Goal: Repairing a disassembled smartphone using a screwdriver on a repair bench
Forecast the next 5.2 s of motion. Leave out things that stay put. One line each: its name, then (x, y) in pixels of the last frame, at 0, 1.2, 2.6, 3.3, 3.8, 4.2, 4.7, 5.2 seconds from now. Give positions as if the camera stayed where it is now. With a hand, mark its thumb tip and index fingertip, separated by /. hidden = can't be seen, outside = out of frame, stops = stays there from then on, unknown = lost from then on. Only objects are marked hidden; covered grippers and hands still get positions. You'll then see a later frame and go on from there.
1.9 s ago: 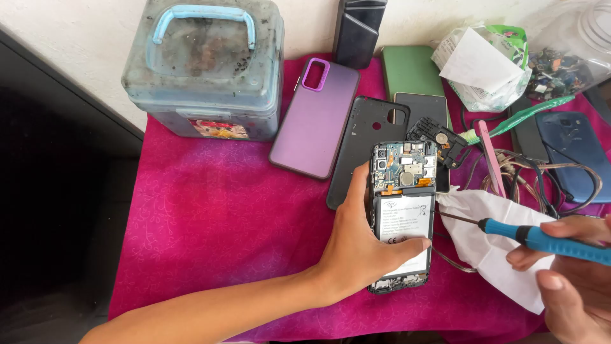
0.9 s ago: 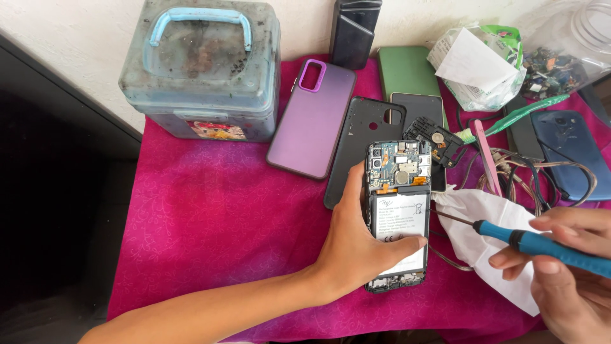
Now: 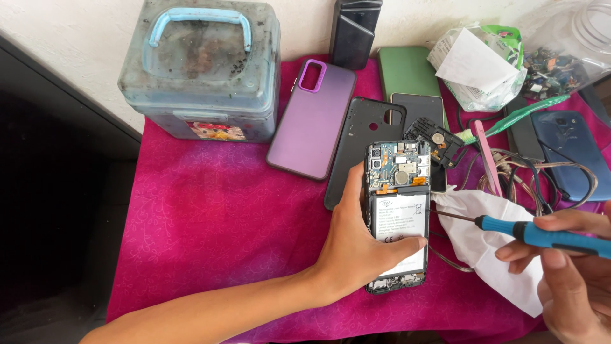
opened smartphone with exposed white battery: (398, 216) (399, 216) (432, 279) (424, 260) (420, 256) (409, 226) (404, 210) (408, 205)
blue-handled screwdriver: (532, 234) (531, 238) (525, 112) (410, 111) (415, 105) (498, 85) (537, 256) (533, 275)
left hand: (421, 239)/(391, 169) (421, 239)/(391, 169) (422, 321)/(450, 223) (418, 305)/(432, 205) (415, 299)/(425, 196) (412, 267)/(396, 178) (416, 240)/(391, 164) (421, 236)/(395, 168)
right hand: (560, 250)/(602, 197) (556, 256)/(584, 214) (467, 139)/(493, 111) (373, 158)/(392, 121) (373, 173)/(397, 113) (517, 77)/(496, 62) (538, 263)/(529, 243) (528, 283)/(526, 269)

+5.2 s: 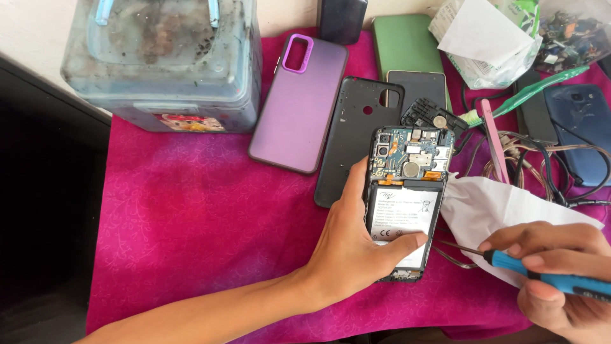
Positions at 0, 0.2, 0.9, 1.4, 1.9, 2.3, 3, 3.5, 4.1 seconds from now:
opened smartphone with exposed white battery: (407, 203) (409, 203) (422, 206) (415, 205) (413, 205) (408, 207) stops
blue-handled screwdriver: (544, 274) (537, 287) (531, 318) (532, 323) (540, 302) (532, 302) (540, 296) (539, 291) (540, 278)
right hand: (539, 283)/(536, 268) (533, 295)/(529, 278) (506, 323)/(499, 281) (514, 338)/(506, 292) (580, 295)/(518, 285) (526, 319)/(532, 284) (573, 307)/(560, 285) (555, 314)/(557, 300) (577, 293)/(573, 263)

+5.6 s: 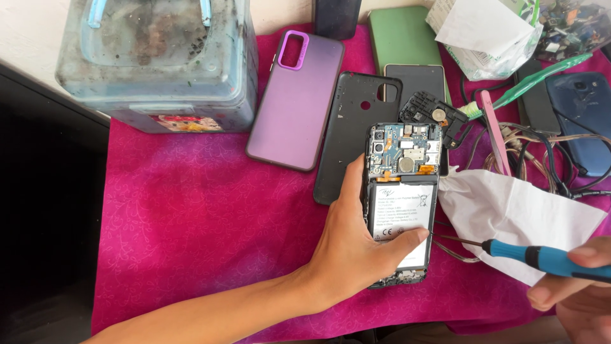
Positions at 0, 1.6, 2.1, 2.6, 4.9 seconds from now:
opened smartphone with exposed white battery: (401, 202) (399, 203) (401, 206) (426, 262) (412, 203)
blue-handled screwdriver: (546, 259) (546, 260) (573, 250) (490, 72) (610, 274)
left hand: (420, 232)/(389, 154) (418, 232)/(384, 154) (419, 238)/(387, 156) (418, 305)/(436, 196) (428, 236)/(407, 174)
right hand: (598, 322)/(580, 256) (558, 268)/(542, 233) outside/(572, 239) (502, 36)/(485, 45) outside

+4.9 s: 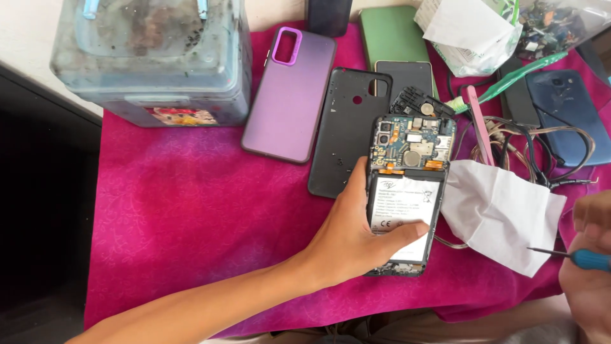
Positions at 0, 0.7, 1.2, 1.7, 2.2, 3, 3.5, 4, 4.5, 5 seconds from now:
opened smartphone with exposed white battery: (407, 194) (391, 181) (392, 183) (393, 185) (389, 181) (388, 166) (431, 109) (386, 123) (391, 131) (387, 133)
blue-handled screwdriver: (592, 260) (526, 296) (523, 298) (520, 303) (507, 302) (541, 252) (549, 203) (519, 215) (528, 227) (529, 222)
left hand: (423, 226)/(402, 167) (421, 224)/(382, 153) (422, 225)/(383, 154) (424, 226)/(384, 156) (421, 219)/(380, 156) (426, 218)/(369, 128) (463, 167)/(414, 69) (421, 164)/(369, 87) (426, 174)/(375, 93) (426, 172)/(372, 92)
right hand: (606, 237)/(599, 241) (528, 301)/(510, 290) (529, 299)/(534, 306) (518, 309)/(545, 303) (512, 289)/(506, 308) (538, 276)/(559, 246) (545, 217)/(576, 187) (515, 237)/(536, 200) (541, 241)/(545, 218) (542, 238)/(563, 209)

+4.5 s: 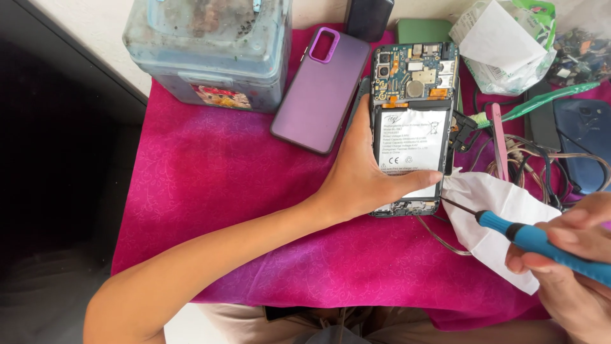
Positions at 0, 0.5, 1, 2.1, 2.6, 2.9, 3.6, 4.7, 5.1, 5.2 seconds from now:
opened smartphone with exposed white battery: (411, 130) (407, 132) (405, 133) (403, 137) (406, 140) (405, 138) (404, 145) stops
blue-handled screwdriver: (529, 239) (531, 235) (538, 229) (539, 224) (544, 222) (547, 228) (556, 235) (546, 239) stops
left hand: (437, 172)/(401, 95) (437, 170)/(398, 94) (435, 172)/(395, 98) (437, 173)/(395, 94) (437, 177)/(397, 105) (438, 176)/(397, 97) (439, 180)/(396, 105) (438, 184)/(394, 111) stops
right hand: (539, 254)/(546, 233) (541, 252)/(565, 226) (566, 245)/(585, 221) (588, 246)/(578, 224) (584, 252)/(576, 227) (556, 242)/(586, 208) (579, 251)/(592, 212) (557, 253)/(574, 220) (556, 256)/(571, 224) (554, 257)/(569, 225)

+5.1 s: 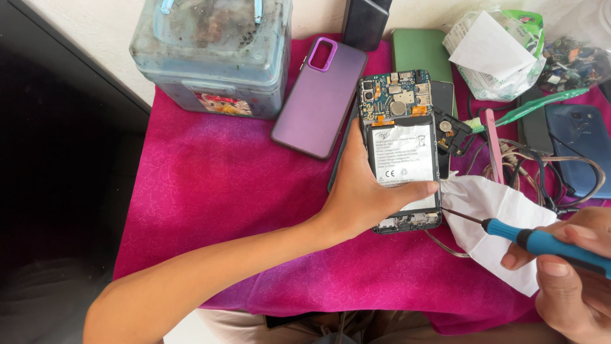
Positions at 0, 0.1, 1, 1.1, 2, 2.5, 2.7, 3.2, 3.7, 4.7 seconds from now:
opened smartphone with exposed white battery: (401, 151) (401, 152) (401, 155) (402, 155) (402, 156) (402, 155) (385, 116) (365, 83) (361, 89) (408, 155)
blue-handled screwdriver: (538, 243) (537, 243) (527, 236) (527, 235) (531, 237) (568, 240) (562, 205) (466, 125) (470, 118) (513, 266)
left hand: (434, 185)/(391, 115) (434, 186)/(391, 116) (433, 189)/(391, 118) (434, 189)/(391, 119) (434, 190)/(391, 120) (433, 187)/(392, 118) (426, 151)/(374, 83) (410, 117)/(351, 53) (400, 118)/(346, 53) (428, 185)/(397, 126)
right hand: (551, 257)/(565, 226) (549, 258)/(563, 226) (564, 263)/(578, 213) (534, 270)/(584, 218) (515, 247)/(530, 206) (566, 254)/(567, 215) (589, 221)/(570, 190) (414, 163)/(434, 117) (407, 171)/(454, 118) (491, 266)/(515, 248)

